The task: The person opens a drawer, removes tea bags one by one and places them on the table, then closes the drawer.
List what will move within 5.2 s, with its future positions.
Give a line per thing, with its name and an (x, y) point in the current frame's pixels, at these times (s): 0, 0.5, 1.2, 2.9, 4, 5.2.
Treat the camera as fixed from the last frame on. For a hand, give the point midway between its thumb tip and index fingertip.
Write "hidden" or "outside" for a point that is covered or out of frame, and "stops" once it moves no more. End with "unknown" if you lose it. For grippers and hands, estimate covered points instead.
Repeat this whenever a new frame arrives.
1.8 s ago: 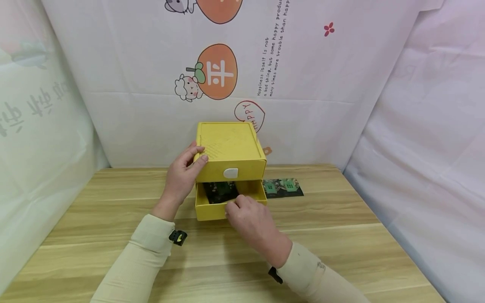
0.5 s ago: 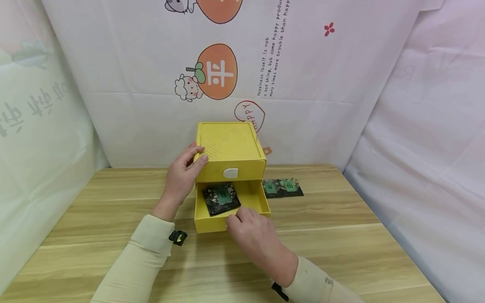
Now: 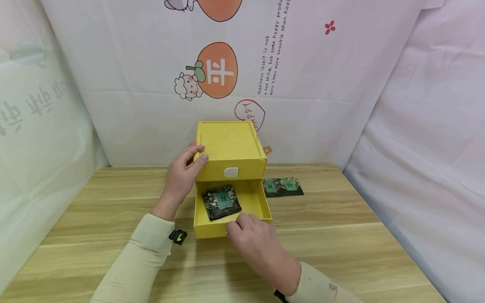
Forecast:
right hand: (239, 229) (240, 234) (239, 241) (234, 246) (227, 214) (230, 218)

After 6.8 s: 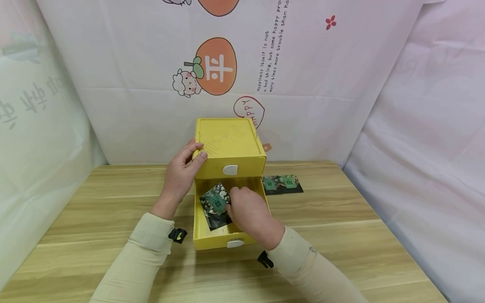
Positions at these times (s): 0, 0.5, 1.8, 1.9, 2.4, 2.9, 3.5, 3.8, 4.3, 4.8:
black and green tea bag: (217, 201) (217, 197) (257, 162) (262, 159) (282, 149) (292, 149) (300, 151) (303, 154) (305, 160) (307, 167)
right hand: (235, 208) (233, 201) (273, 169) (277, 167) (295, 156) (305, 155) (311, 158) (314, 160) (318, 165) (319, 173)

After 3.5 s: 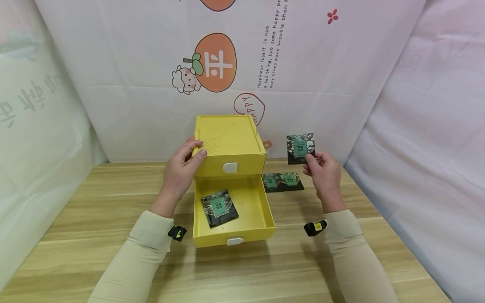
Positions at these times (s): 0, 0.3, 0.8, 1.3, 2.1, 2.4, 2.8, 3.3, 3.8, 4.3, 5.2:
black and green tea bag: (301, 148) (304, 151) (306, 157) (308, 164) (311, 174) (311, 177) stops
right hand: (312, 156) (315, 157) (319, 163) (320, 170) (326, 177) (326, 180) (325, 182) (326, 183) (326, 184) (329, 183) (331, 181)

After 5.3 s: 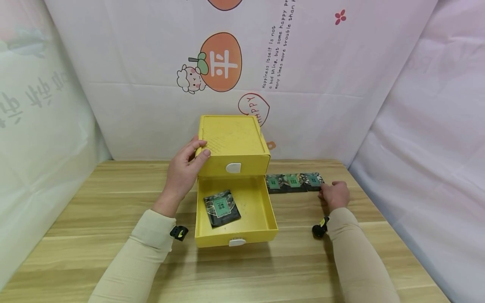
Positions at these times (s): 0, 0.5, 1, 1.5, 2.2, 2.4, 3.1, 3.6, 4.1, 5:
right hand: (334, 183) (335, 181) (336, 168) (327, 146) (277, 148) (259, 164) (242, 197) (237, 204) (234, 204) (233, 200)

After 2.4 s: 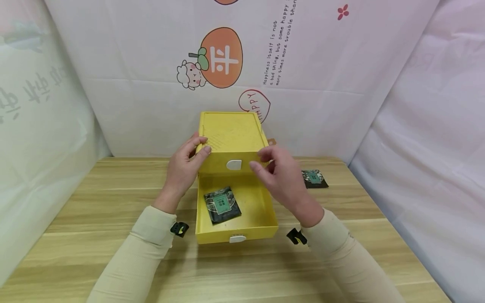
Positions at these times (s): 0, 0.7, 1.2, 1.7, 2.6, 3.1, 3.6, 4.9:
black and green tea bag: (222, 205) (222, 205) (222, 205) (222, 205) (219, 207) (219, 204) (220, 202) (247, 182)
right hand: (259, 161) (242, 194) (237, 201) (234, 201) (234, 197) (233, 202) (235, 197) (262, 178)

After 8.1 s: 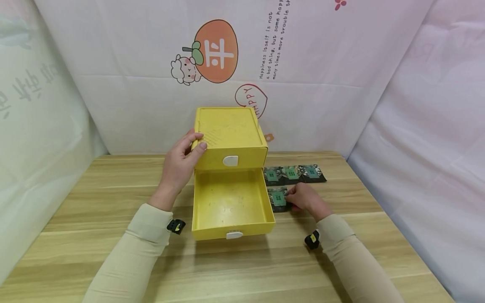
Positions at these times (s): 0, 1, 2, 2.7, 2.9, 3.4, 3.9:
right hand: (292, 201) (292, 201) (293, 200) (291, 195) (291, 194) (292, 185) (287, 173)

